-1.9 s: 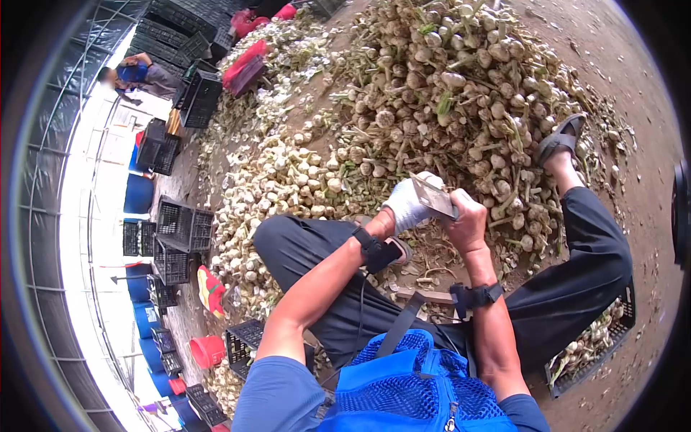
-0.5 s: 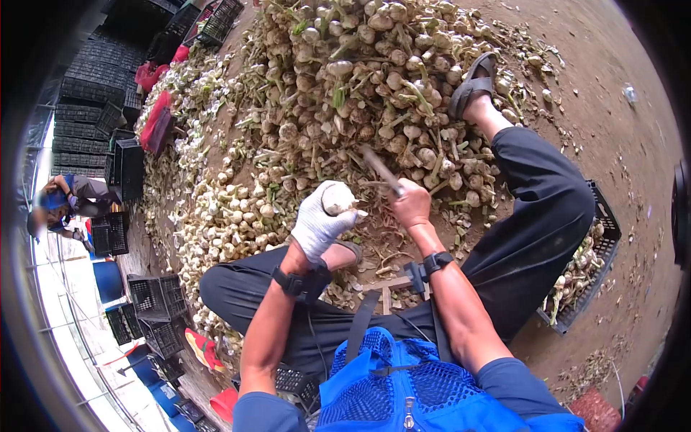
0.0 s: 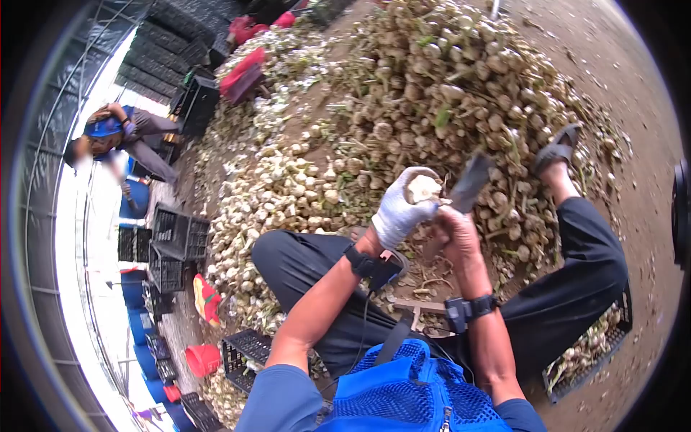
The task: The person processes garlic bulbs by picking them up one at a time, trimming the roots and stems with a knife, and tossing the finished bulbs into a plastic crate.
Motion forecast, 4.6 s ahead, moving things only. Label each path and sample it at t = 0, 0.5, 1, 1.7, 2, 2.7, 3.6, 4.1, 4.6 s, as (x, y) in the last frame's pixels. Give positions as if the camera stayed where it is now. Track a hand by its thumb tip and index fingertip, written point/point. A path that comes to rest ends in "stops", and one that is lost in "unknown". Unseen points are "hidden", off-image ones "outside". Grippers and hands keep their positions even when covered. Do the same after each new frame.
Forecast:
broad-bladed knife: (465, 189) (476, 178) (436, 214) (451, 211) (458, 211) (466, 210) (476, 193) (460, 189) (409, 210)
garlic bulb with pale stem: (423, 189) (411, 196) (367, 169) hidden hidden hidden hidden hidden hidden
garlic bulb with thick green stem: hidden hidden hidden hidden hidden hidden (421, 64) (408, 137) (412, 189)
left hand: (435, 202)/(433, 175) (428, 202)/(425, 194) (384, 165)/(376, 158) (270, 181)/(256, 163) (328, 126)/(321, 96) (416, 151)/(405, 140) (429, 73)/(429, 65) (423, 157)/(419, 133) (424, 218)/(425, 201)
right hand: (441, 206)/(440, 209) (456, 196)/(456, 201) (430, 235)/(433, 241) (441, 235)/(446, 241) (448, 235)/(450, 241) (452, 226)/(454, 233) (461, 207)/(462, 216) (457, 190)/(460, 201) (423, 224)/(435, 214)

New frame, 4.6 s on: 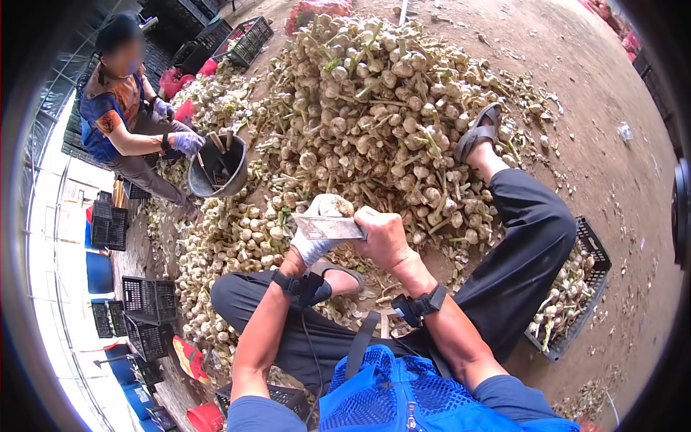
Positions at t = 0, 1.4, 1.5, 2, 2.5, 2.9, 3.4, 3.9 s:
broad-bladed knife: (335, 228) (343, 236) (352, 231) (363, 189) (388, 174) (375, 233) (353, 219) (366, 211)
garlic bulb with thick green stem: (334, 208) (331, 221) (334, 221) (340, 210) (305, 214) (318, 228) (321, 237) (322, 238)
left hand: (351, 231)/(348, 216) (349, 243)/(351, 228) (348, 242)/(352, 227) (354, 228)/(345, 192) (326, 218)/(316, 201) (321, 216)/(324, 207) (316, 216)/(334, 215) (318, 219)/(327, 219)
right hand: (351, 237)/(359, 225) (355, 232)/(362, 226) (366, 226)/(372, 223) (355, 223)/(351, 230) (366, 203)/(368, 209) (368, 238)/(373, 239) (358, 227)/(362, 226) (367, 230)/(372, 233)

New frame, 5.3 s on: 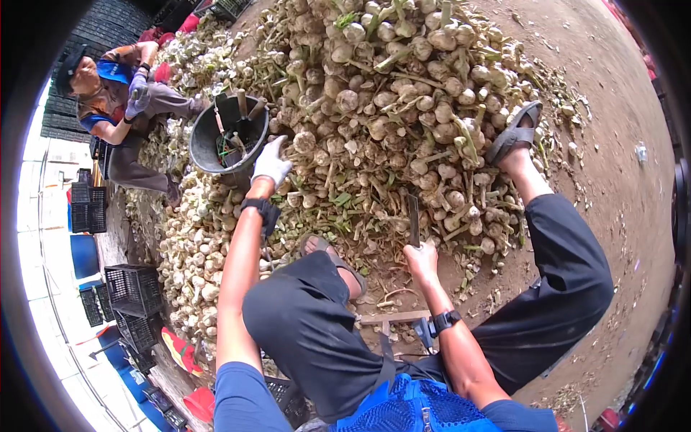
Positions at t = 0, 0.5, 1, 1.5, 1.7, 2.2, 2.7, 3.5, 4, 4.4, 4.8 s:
broad-bladed knife: (413, 224) (413, 217) (382, 222) (343, 300) (337, 295) (362, 296) (370, 280) (434, 235) (394, 278) (391, 242) (410, 233)
garlic bulb with thin stem: (304, 141) (295, 145) (251, 226) (330, 246) (334, 270) (357, 279) (363, 268) (350, 280) (325, 266) (254, 258) hidden
left hand: (289, 163)/(282, 137) (307, 151)/(292, 135) (292, 267)/(276, 204) (328, 280)/(325, 260) (344, 298)/(343, 274) (376, 316)/(377, 282) (377, 300)/(380, 275) (371, 298)/(377, 265) (349, 265)/(343, 252) (269, 255)/(266, 242) (196, 234)/(182, 216)
right hand: (408, 247)/(410, 255) (407, 241)/(409, 249) (390, 252)/(398, 253) (369, 299)/(382, 292) (365, 283)/(375, 280) (384, 292)/(394, 285) (392, 271)/(399, 266) (403, 266)/(399, 271) (387, 273)/(390, 277) (390, 269)/(393, 270) (401, 257)/(402, 264)

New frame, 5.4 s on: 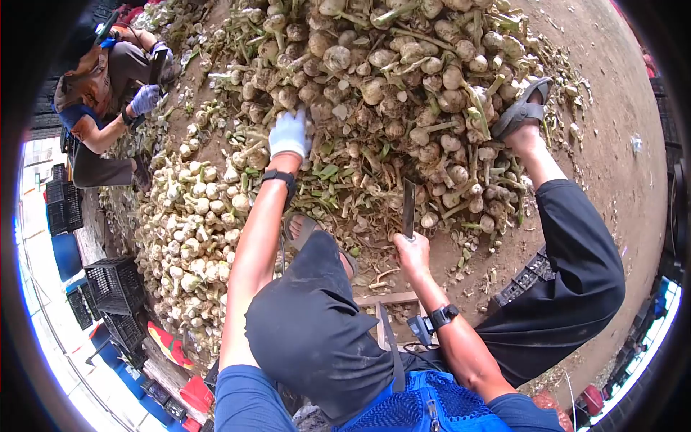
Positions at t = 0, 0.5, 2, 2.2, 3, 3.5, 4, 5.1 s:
broad-bladed knife: (408, 212) (414, 226) (375, 257) (433, 212) (476, 231) (373, 262) (404, 211) (411, 192)
garlic bulb with stem: (287, 117) (240, 150) (357, 311) (385, 321) (365, 302) (307, 282) hidden hidden
left hand: (304, 136)/(299, 111) (256, 184)/(258, 129) (372, 336)/(370, 310) (409, 337)/(402, 307) (380, 295)/(390, 277) (334, 276)/(328, 261) (159, 216)/(141, 187) (312, 160)/(307, 118)
right hand: (397, 235)/(399, 244) (410, 232)/(412, 238) (398, 261)/(405, 257) (416, 234)/(414, 240) (424, 283)/(425, 290) (374, 276)/(378, 270) (397, 242)/(396, 245) (414, 221)/(416, 228)

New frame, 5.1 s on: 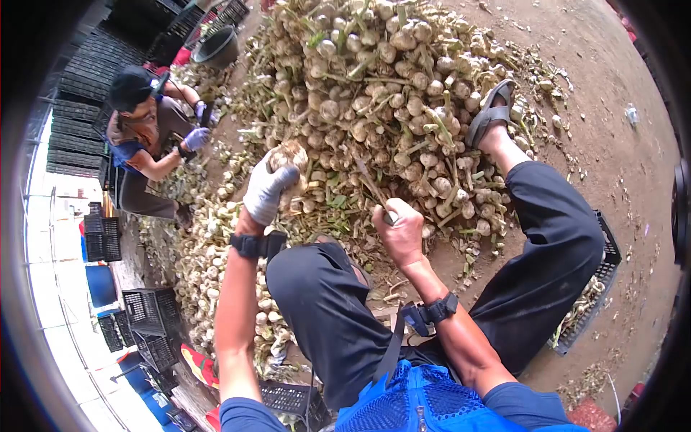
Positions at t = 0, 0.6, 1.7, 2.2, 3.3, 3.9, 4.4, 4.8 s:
broad-bladed knife: (374, 189) (330, 261) (383, 194) (342, 220) (400, 225) (386, 208) (390, 203) (381, 196)
garlic bulb with brown roots: (287, 160) (321, 232) (315, 242) (293, 248) hidden hidden hidden hidden
smooth garlic bulb: hidden hidden hidden hidden (281, 194) (286, 196) (268, 230) hidden
garlic bulb with long stem: hidden hidden hidden hidden (311, 204) (311, 204) (311, 204) (293, 195)
left hand: (298, 168)/(298, 149) (340, 260)/(327, 217) (335, 250)/(329, 217) (307, 246)/(306, 234) (279, 199)/(266, 187) (281, 202)/(271, 189) (323, 215)/(307, 191) (296, 196)/(296, 190)
right hand: (378, 209)/(383, 216) (355, 266)/(368, 256) (365, 234)/(364, 237) (348, 247)/(351, 248) (393, 245)/(396, 252) (377, 231)/(381, 239) (379, 227)/(382, 234) (372, 221)/(377, 231)

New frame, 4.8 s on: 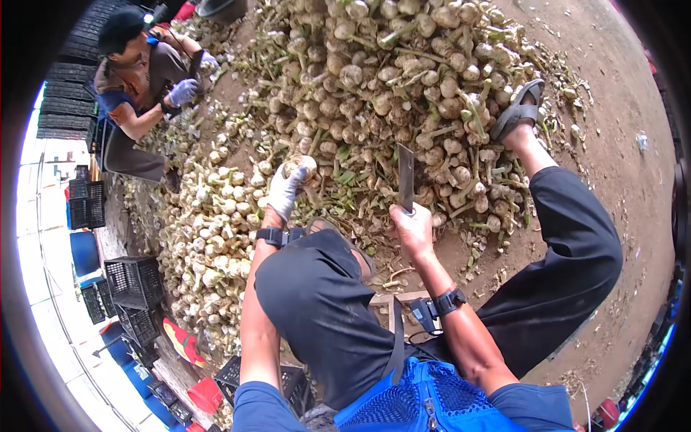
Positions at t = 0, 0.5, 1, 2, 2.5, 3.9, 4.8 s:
broad-bladed knife: (406, 180) (339, 278) (361, 256) (419, 196) (393, 234) (371, 195) (390, 191)
garlic bulb with long stem: (301, 167) (292, 226) (348, 231) (294, 225) (168, 218) hidden hidden
left hand: (306, 169)/(305, 161) (333, 299)/(313, 213) (381, 275)/(376, 252) (332, 242)/(298, 200) (169, 219)/(163, 201) (246, 195)/(236, 171) (277, 199)/(263, 189)
right hand: (393, 207)/(397, 219) (375, 279)/(399, 275) (398, 249)/(404, 245) (393, 233)/(394, 237) (392, 245)/(395, 244) (366, 222)/(368, 231) (386, 216)/(389, 224)

